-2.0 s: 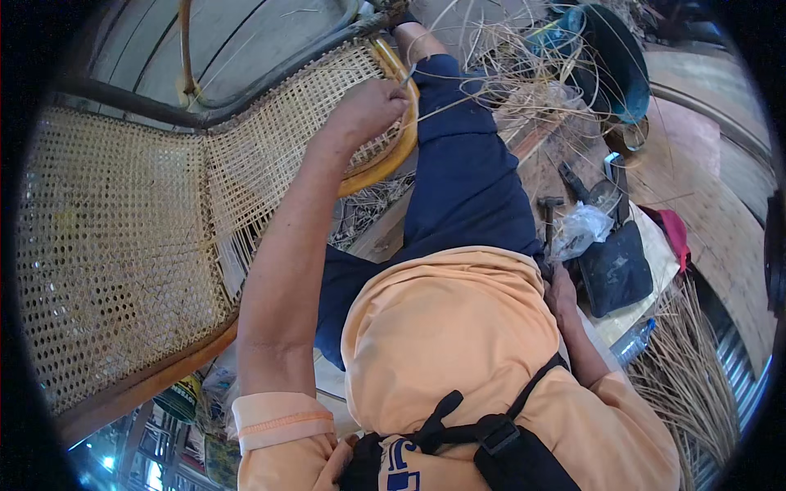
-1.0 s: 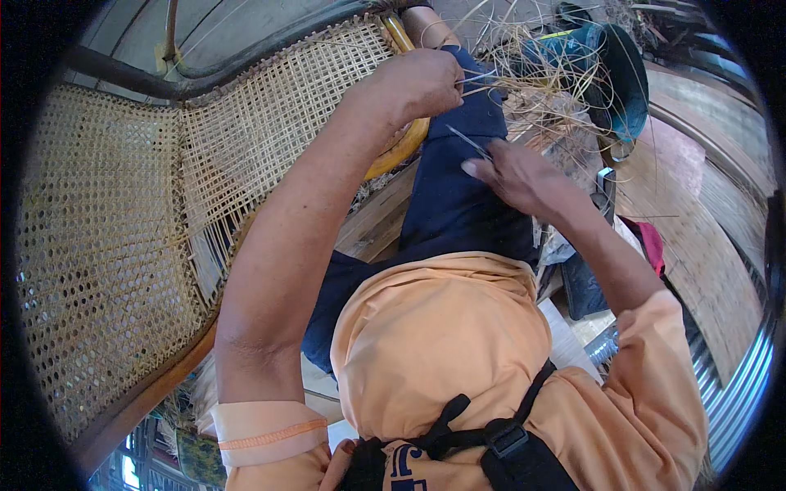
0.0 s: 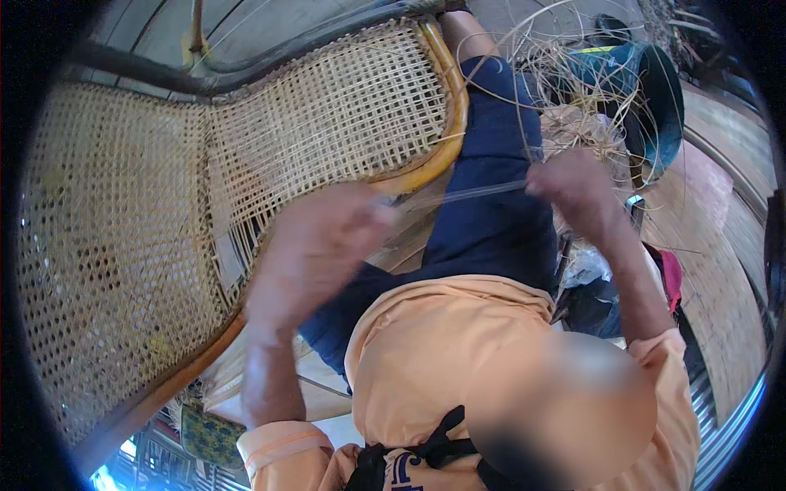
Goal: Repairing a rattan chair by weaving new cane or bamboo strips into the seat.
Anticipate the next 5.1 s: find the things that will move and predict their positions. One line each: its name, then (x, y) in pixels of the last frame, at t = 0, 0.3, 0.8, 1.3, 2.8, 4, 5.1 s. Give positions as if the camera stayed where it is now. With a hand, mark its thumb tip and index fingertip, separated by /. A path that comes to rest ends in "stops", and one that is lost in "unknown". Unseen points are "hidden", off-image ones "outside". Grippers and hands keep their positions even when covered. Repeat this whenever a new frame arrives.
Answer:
weaving awl with dark wrapped handle: (381, 204) (245, 195) (286, 227) (379, 201) (371, 154) (374, 151) (369, 131)
long thin cane strip: (491, 189) (516, 131) (504, 178) (453, 168) (476, 81) (471, 76) (460, 96)
left hand: (383, 216)/(373, 217) (252, 197)/(246, 206) (316, 244)/(317, 248) (392, 201)/(380, 207) (385, 160)/(362, 163) (406, 148)/(387, 153) (409, 134)/(394, 130)
right hand: (540, 190)/(535, 185) (609, 128)/(612, 131) (646, 153)/(647, 143) (473, 177)/(463, 172) (453, 132)/(455, 128) (473, 109)/(464, 104) (476, 103)/(464, 102)

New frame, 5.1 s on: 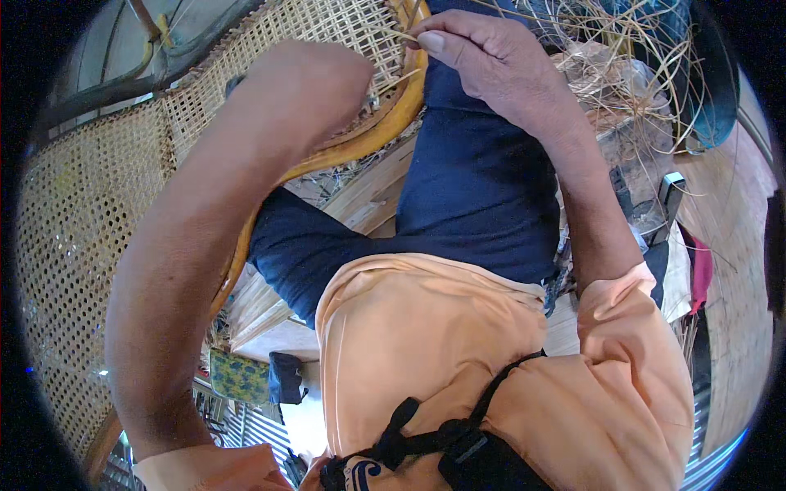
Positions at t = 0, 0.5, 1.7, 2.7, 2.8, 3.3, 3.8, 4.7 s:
weaving awl with dark wrapped handle: (301, 98) (356, 106) (321, 120) (316, 130) (321, 122) (320, 101) (281, 106) (302, 100)
long thin cane strip: (408, 34) (412, 39) (426, 27) (423, 35) (429, 33) (433, 26) (345, 79) (421, 17)
left hand: (351, 92)/(335, 88) (352, 108)/(332, 110) (350, 109)/(347, 108) (351, 114)/(349, 109) (367, 104)/(351, 105) (368, 90)/(354, 84) (290, 110)/(273, 124) (350, 96)/(345, 94)
right hand: (429, 41)/(420, 41) (419, 70)/(424, 75) (413, 82)/(426, 77) (411, 92)/(419, 88) (414, 91)/(422, 86) (432, 83)/(439, 80) (353, 83)/(368, 72) (392, 64)/(393, 60)

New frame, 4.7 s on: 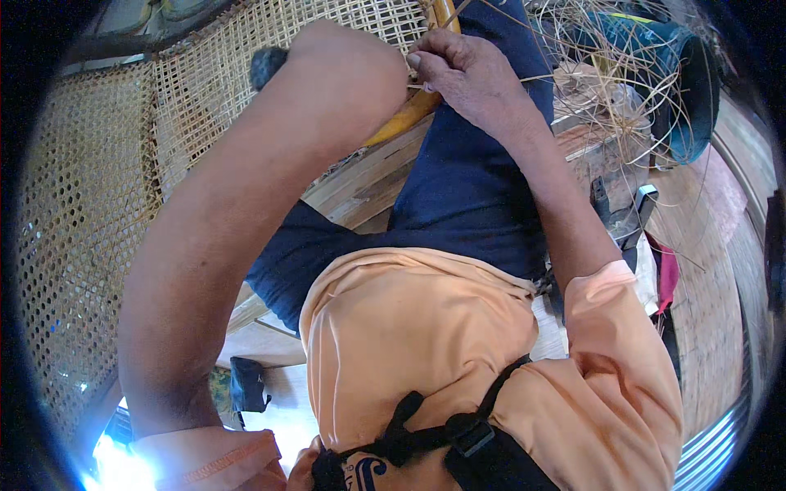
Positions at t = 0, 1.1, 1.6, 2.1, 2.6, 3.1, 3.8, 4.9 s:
weaving awl with dark wrapped handle: (319, 76) (370, 98) (319, 114) (324, 111) (318, 92) (247, 137) (229, 206) (252, 224)
long thin cane strip: (452, 18) (444, 28) (466, 11) (471, 9) (454, 22) (447, 27) (334, 139) (318, 143)
left hand: (372, 79)/(364, 78) (364, 97)/(348, 96) (364, 97)/(355, 99) (364, 92)/(358, 96) (371, 82)/(351, 78) (304, 111)/(277, 115) (276, 170)/(253, 186) (297, 186)/(277, 204)
right hand: (416, 57)/(413, 54) (416, 78)/(421, 70) (420, 83)/(426, 76) (421, 77)/(428, 75) (415, 73)/(412, 66) (417, 84)/(400, 67) (372, 79)/(374, 70) (331, 103)/(334, 93)

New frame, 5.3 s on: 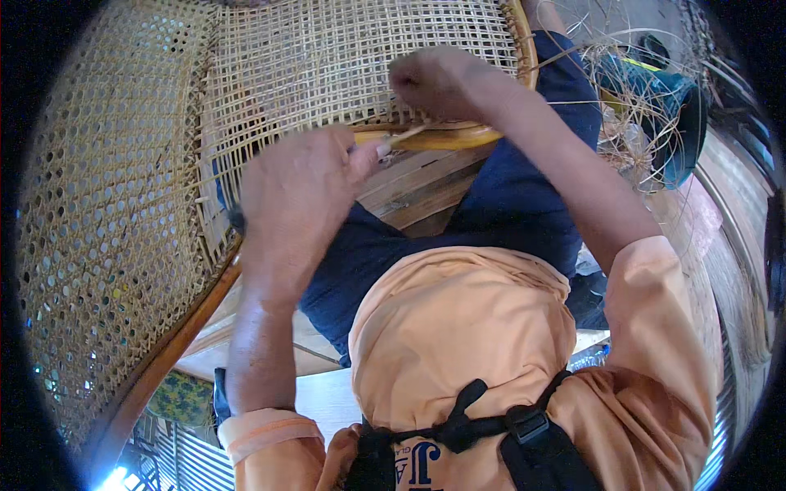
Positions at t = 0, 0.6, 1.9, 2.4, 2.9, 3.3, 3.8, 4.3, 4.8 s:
weaving awl with dark wrapped handle: (313, 182) (394, 97) (386, 98) (427, 107) (429, 106) (430, 106) (428, 106) (392, 102) (366, 104)
long thin cane strip: (411, 131) (558, 53) (559, 51) (550, 53) stops
left hand: (379, 144)/(335, 164) (438, 99)/(416, 88) (436, 98)/(410, 96) (435, 104)/(408, 109) (430, 103)/(407, 110) (439, 109)/(405, 110) (429, 105)/(407, 110) (438, 105)/(413, 109) (431, 97)/(407, 101)
right hand: (402, 90)/(405, 82) (481, 85)/(478, 80) (520, 78)/(501, 72) (497, 88)/(490, 91) (494, 84)/(491, 89) (496, 84)/(492, 90) (495, 83)/(493, 88) (492, 86)/(490, 90) (489, 86)/(486, 92)

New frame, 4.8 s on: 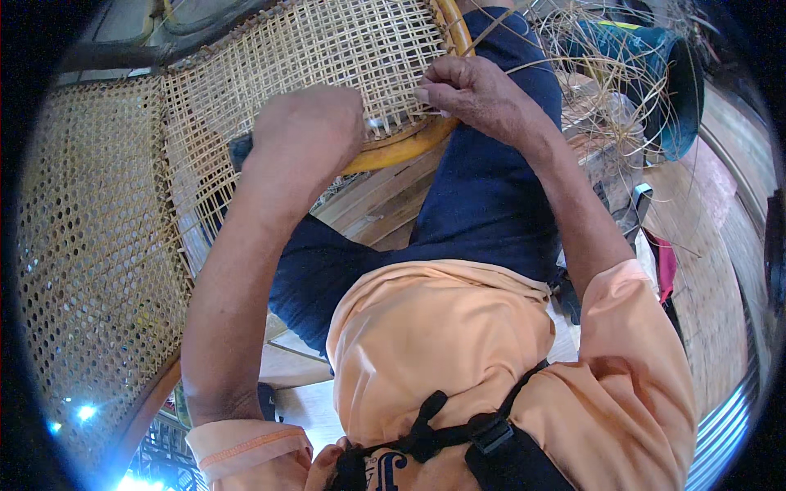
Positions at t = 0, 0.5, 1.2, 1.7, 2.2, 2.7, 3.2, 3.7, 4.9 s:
weaving awl with dark wrapped handle: (301, 139) (310, 127) (320, 131) (379, 120) (338, 128) (266, 153) (234, 145) (311, 130) (313, 118)
long thin cane strip: (480, 37) (473, 34) (476, 40) (479, 41) (492, 36) (476, 45) (329, 104) (481, 36) (478, 39)
left hand: (360, 117)/(343, 124) (374, 118)/(348, 114) (375, 118)/(351, 116) (381, 123)/(360, 124) (391, 112)/(370, 111) (317, 136)/(298, 137) (307, 109)/(269, 125) (359, 118)/(340, 117) (359, 114)/(348, 108)
right hand: (422, 88)/(426, 93) (418, 88)/(419, 94) (422, 86)/(423, 93) (425, 100)/(426, 97) (423, 89)/(427, 85) (415, 95)/(415, 88) (358, 91)/(375, 98) (395, 88)/(395, 82) (406, 96)/(402, 87)

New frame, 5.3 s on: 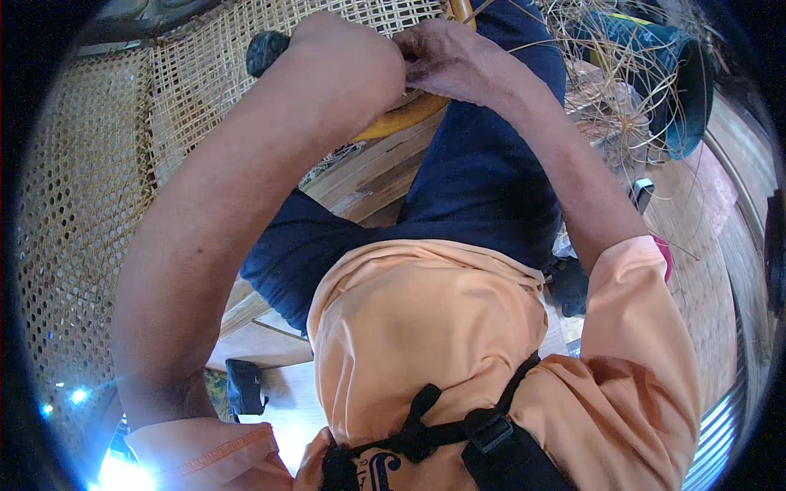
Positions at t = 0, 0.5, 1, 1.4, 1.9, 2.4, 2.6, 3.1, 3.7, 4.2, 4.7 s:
weaving awl with dark wrapped handle: (313, 66) (319, 77) (319, 77) (333, 54) (342, 50) (317, 75) (303, 80) (306, 74) (202, 127) (292, 93) (306, 66)
long thin cane strip: (476, 12) (487, 7) (492, 4) (486, 1) (516, 34) (479, 31) (503, 32) (469, 5) (344, 61) (480, 2) (473, 5)
left hand: (365, 75)/(353, 74) (360, 86)/(348, 79) (360, 83)/(357, 78) (371, 80)/(370, 71) (374, 76)/(366, 64) (334, 84)/(334, 73) (339, 85)/(340, 74) (361, 90)/(349, 78) (247, 113)/(230, 110) (331, 83)/(322, 78) (333, 91)/(333, 81)
right hand: (394, 70)/(387, 58) (399, 68)/(392, 59) (412, 67)/(407, 58) (409, 68)/(404, 55) (396, 60)/(389, 52) (391, 51)/(385, 46) (401, 49)/(393, 45) (385, 58)/(383, 54) (356, 45)/(363, 36) (379, 56)/(383, 48) (377, 64)/(373, 50)

